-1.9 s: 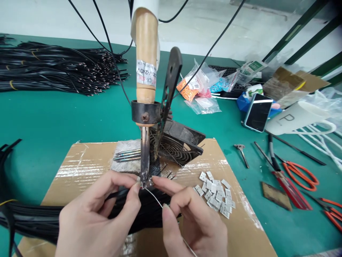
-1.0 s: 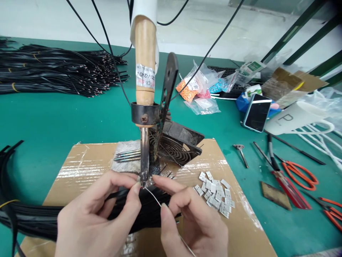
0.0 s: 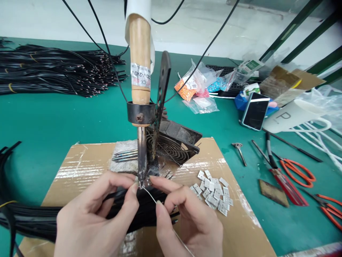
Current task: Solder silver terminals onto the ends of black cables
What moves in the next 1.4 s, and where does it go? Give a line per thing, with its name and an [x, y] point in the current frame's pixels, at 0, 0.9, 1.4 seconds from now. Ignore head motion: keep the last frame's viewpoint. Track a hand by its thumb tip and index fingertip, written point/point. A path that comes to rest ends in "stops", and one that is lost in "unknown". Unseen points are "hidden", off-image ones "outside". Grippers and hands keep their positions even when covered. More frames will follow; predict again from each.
left hand: [134, 184]/[134, 190] [157, 181]/[142, 186] [140, 182]/[131, 192]

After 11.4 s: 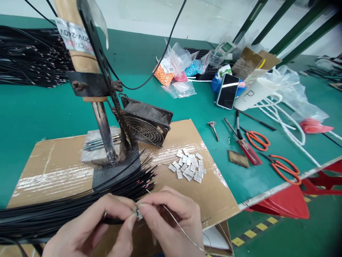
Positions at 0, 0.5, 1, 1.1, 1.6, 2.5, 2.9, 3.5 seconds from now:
thin silver solder wire: [176, 222] [151, 191] [131, 187] [131, 186] [132, 179] [129, 178] [127, 177] [123, 174]
black cable: hidden hidden [87, 181] [86, 179] [84, 173] [83, 174] stops
silver terminal: [139, 212] [129, 190] [120, 171] [119, 169] [118, 162] stops
right hand: [137, 206]/[134, 209] [158, 182]/[156, 200] [137, 188]/[134, 199] [137, 187]/[133, 198] [134, 183]/[133, 191] [133, 181]/[133, 191] [134, 178]/[132, 191] [131, 175]/[126, 189]

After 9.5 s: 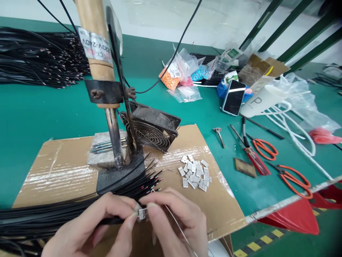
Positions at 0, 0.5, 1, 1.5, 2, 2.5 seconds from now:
thin silver solder wire: [177, 224] [150, 198] [137, 188] [137, 185] [136, 185] [132, 182]
silver terminal: [142, 213] [133, 190] [126, 172] stops
right hand: [147, 204]/[137, 206] [157, 189]/[160, 213] [142, 189]/[141, 203] [140, 188]/[141, 200] [140, 187]/[139, 200] [137, 183]/[139, 199]

